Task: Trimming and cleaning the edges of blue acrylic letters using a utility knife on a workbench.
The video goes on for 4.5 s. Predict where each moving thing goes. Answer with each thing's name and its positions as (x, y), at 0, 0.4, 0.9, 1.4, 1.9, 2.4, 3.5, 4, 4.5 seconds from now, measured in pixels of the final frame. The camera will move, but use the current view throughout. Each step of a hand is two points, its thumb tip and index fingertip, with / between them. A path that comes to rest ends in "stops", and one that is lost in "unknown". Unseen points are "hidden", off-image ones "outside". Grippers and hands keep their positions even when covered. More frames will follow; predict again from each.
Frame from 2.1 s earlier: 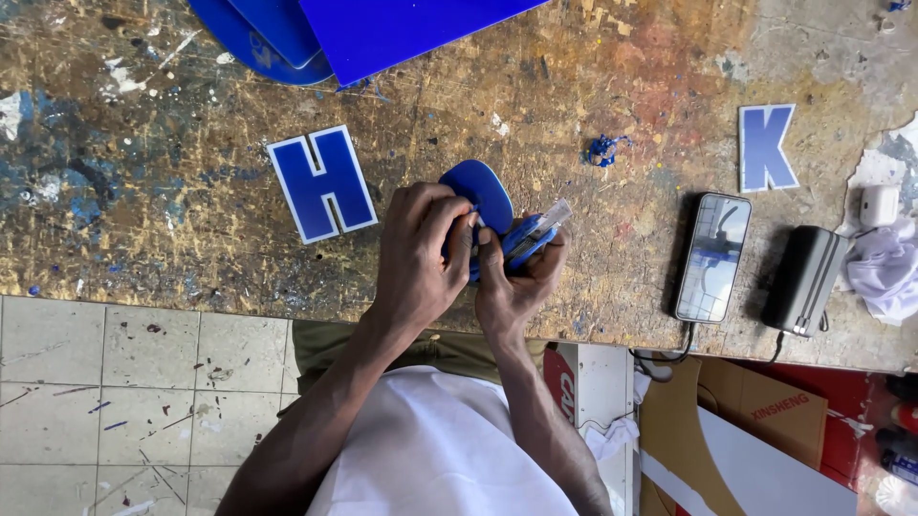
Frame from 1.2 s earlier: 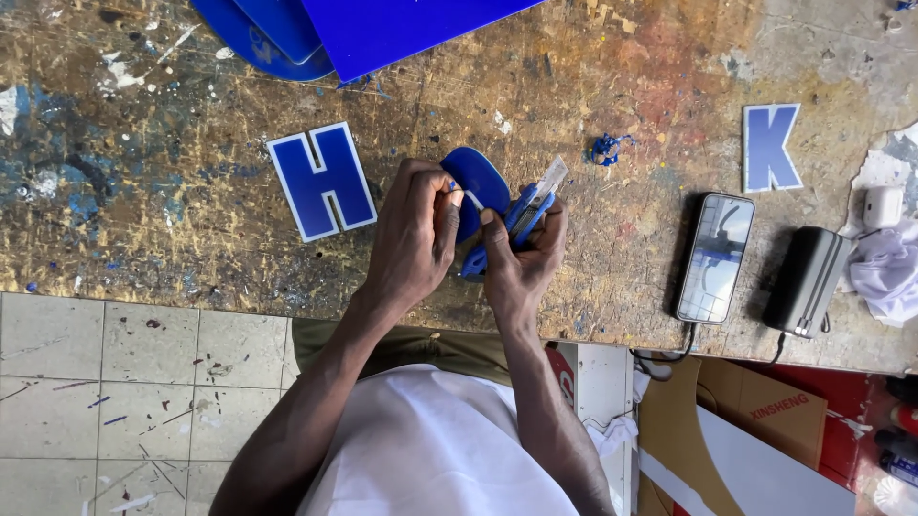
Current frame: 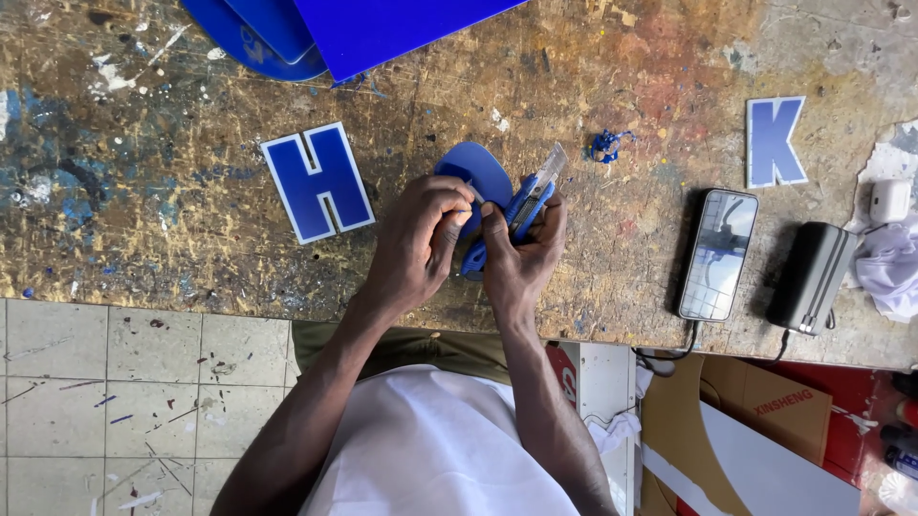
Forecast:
thin strip of blue film: hidden hidden hidden hidden hidden (452, 206) hidden (448, 240) (413, 225)
left hand: (460, 206)/(471, 207) (466, 190)/(464, 179) (470, 184)/(468, 186) (477, 200)/(474, 198) (473, 183)/(475, 181) (453, 203)/(463, 209) (470, 194)/(474, 202) (452, 235)/(460, 246) (426, 228)/(435, 233)
right hand: (493, 211)/(523, 195) (493, 208)/(524, 190) (492, 215)/(523, 200) (494, 216)/(528, 194) (494, 216)/(529, 194) (492, 207)/(528, 186) (490, 210)/(529, 188) (492, 208)/(528, 185) (504, 203)/(542, 184)

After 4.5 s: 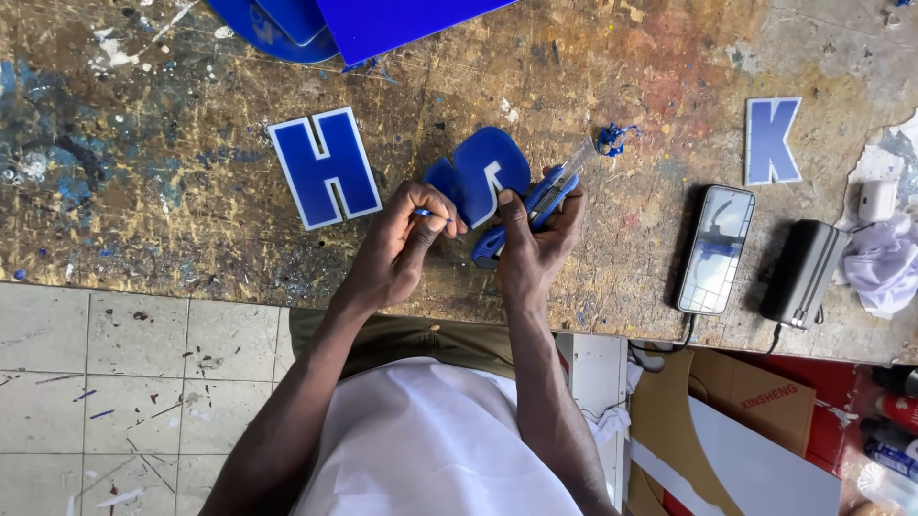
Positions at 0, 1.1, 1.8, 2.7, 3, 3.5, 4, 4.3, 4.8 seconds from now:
blue acrylic letter S: (478, 176) (482, 158) stops
blue utility knife: (536, 202) (558, 168) (534, 235) (599, 199) (554, 216) (644, 180) (645, 160) (648, 163) (661, 166)
thin strip of blue film: (423, 212) (418, 184) (489, 231) (557, 190) (513, 215) (603, 165) hidden hidden hidden
left hand: (437, 215)/(446, 221) (419, 194)/(430, 180) (492, 232)/(488, 226) (483, 213)/(495, 195) (504, 220)/(515, 182) (483, 181)/(481, 156) (457, 193)/(463, 173) (458, 199)/(464, 164) (452, 204)/(453, 161)
right hand: (512, 194)/(549, 175) (526, 160)/(558, 132) (498, 235)/(531, 197) (559, 196)/(599, 170) (516, 223)/(546, 178) (610, 182)/(644, 147) (615, 163)/(644, 140) (619, 162)/(642, 144) (628, 163)/(647, 138)

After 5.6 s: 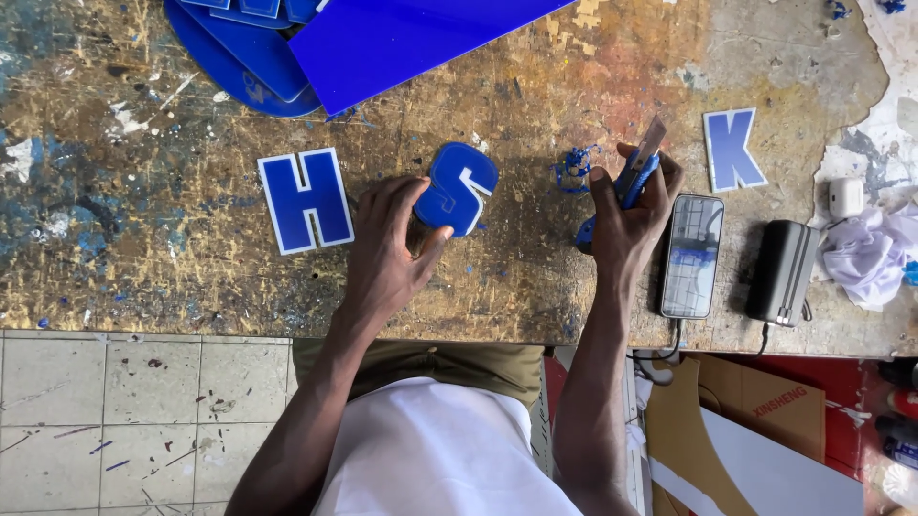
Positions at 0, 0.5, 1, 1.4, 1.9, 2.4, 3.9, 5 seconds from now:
blue utility knife: (627, 182) (565, 209) (548, 227) (507, 237) (513, 241) (535, 244) (490, 237) (509, 197)
left hand: (447, 229)/(428, 183) (429, 232)/(417, 189) (474, 236)/(479, 201) (472, 229)/(469, 193) (472, 230)/(484, 201) (455, 228)/(470, 199) (448, 226)/(469, 202) (444, 231)/(462, 183)
right hand: (594, 169)/(617, 151) (566, 201)/(596, 161) (532, 231)/(556, 194) (508, 251)/(499, 217) (513, 254)/(503, 221) (529, 246)/(521, 211) (489, 246)/(479, 216) (480, 208)/(506, 161)

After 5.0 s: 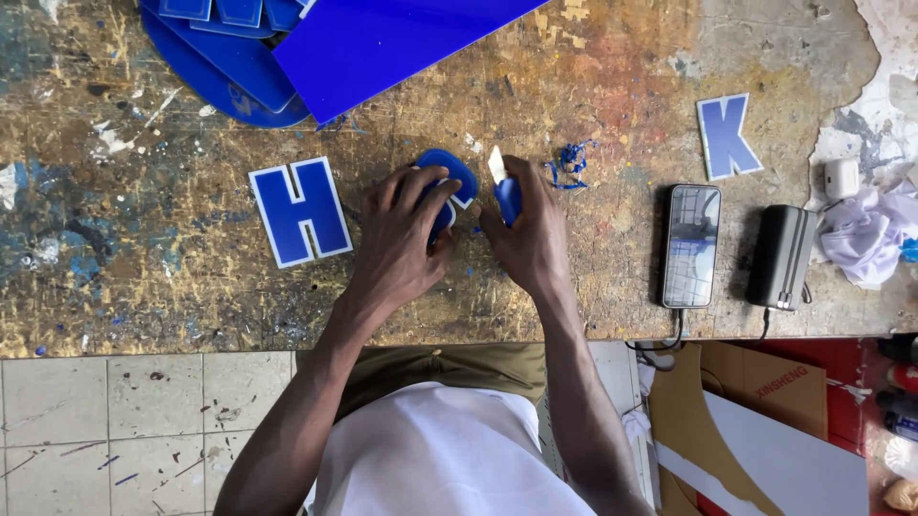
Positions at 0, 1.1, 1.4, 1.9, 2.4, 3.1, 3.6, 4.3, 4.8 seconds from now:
blue utility knife: (506, 198) (510, 182) (539, 174) (534, 186) (550, 182) (567, 180) (515, 207) (598, 228) (605, 216)
blue letter H with white border: (300, 212) (300, 212) (300, 212) (300, 212) (300, 212) (330, 229) (354, 245) (420, 226) (402, 222)
left hand: (442, 235)/(457, 186) (435, 240)/(459, 227) (436, 240)/(456, 230) (440, 239)/(456, 217) (379, 242)/(387, 216) (355, 254)/(314, 190) (400, 281)/(363, 212) (447, 275)/(449, 212) (460, 243)/(428, 196)
right hand: (478, 210)/(501, 161) (491, 198)/(497, 162) (516, 184)/(519, 155) (504, 186)/(510, 165) (527, 184)/(532, 156) (539, 175)/(578, 127) (497, 211)/(527, 151) (623, 220)/(554, 176) (545, 228)/(524, 224)

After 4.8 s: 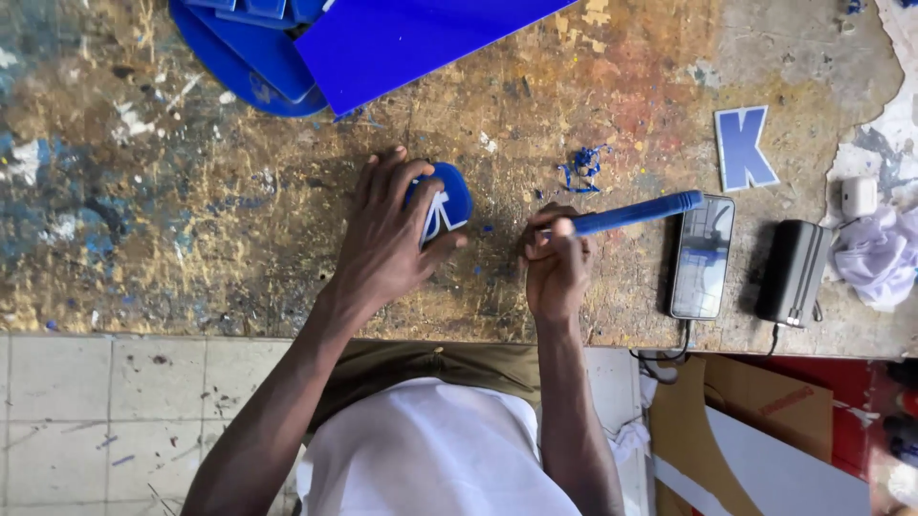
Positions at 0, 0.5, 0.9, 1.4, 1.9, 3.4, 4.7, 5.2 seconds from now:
blue utility knife: (617, 218) (533, 227) (522, 229) (520, 231) (511, 235) (553, 240) (514, 232) (510, 230)
blue letter H with white border: (413, 215) (395, 211) (392, 208) (389, 208) (387, 208) (386, 210) (385, 203) (383, 201)
left hand: (470, 238)/(440, 191) (445, 227)/(441, 178) (442, 229)/(442, 178) (442, 227)/(441, 176) (443, 227)/(443, 175) (518, 225)/(528, 211) (446, 222)/(443, 187) (438, 223)/(442, 187)
right hand: (556, 227)/(534, 223) (488, 196)/(497, 176) (479, 200)/(484, 182) (479, 200)/(483, 186) (470, 202)/(478, 189) (543, 210)/(522, 184) (482, 204)/(488, 178) (482, 200)/(484, 180)

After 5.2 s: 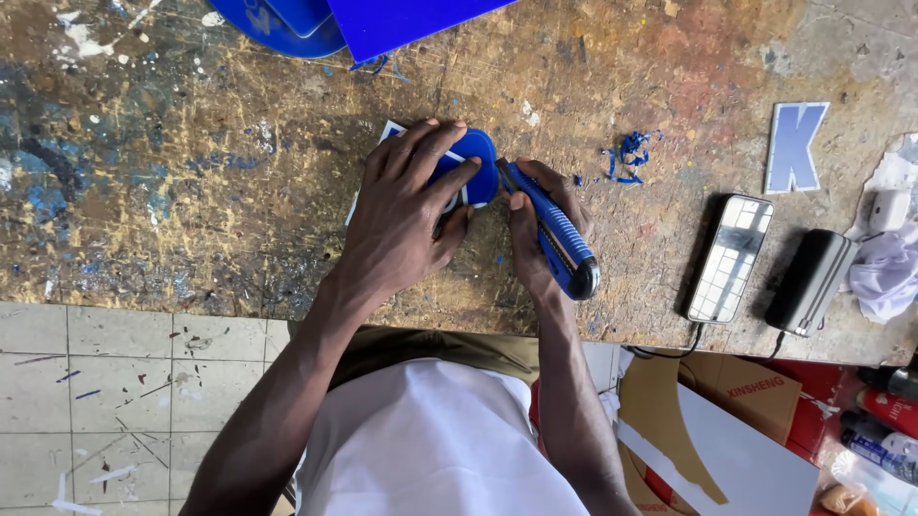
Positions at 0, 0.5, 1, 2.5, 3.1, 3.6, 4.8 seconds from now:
blue acrylic letter S: (472, 166) (472, 167) (472, 168) (474, 167) (473, 169) (444, 170) (463, 168)
blue utility knife: (549, 228) (548, 232) (545, 236) (545, 249) (539, 256) (541, 253) (545, 244)
blue letter H with white border: (410, 179) (411, 179) (411, 179) (411, 181) (411, 181) (366, 174) (333, 203)
left hand: (466, 207)/(476, 166) (469, 206)/(477, 166) (469, 207)/(480, 167) (471, 205)/(479, 165) (471, 205)/(478, 167) (433, 204)/(418, 152) (473, 200)/(484, 163)
right hand: (523, 190)/(527, 164) (514, 193)/(521, 166) (511, 197)/(517, 172) (516, 212)/(516, 185) (512, 219)/(519, 197) (510, 217)/(516, 195) (522, 210)/(523, 183)

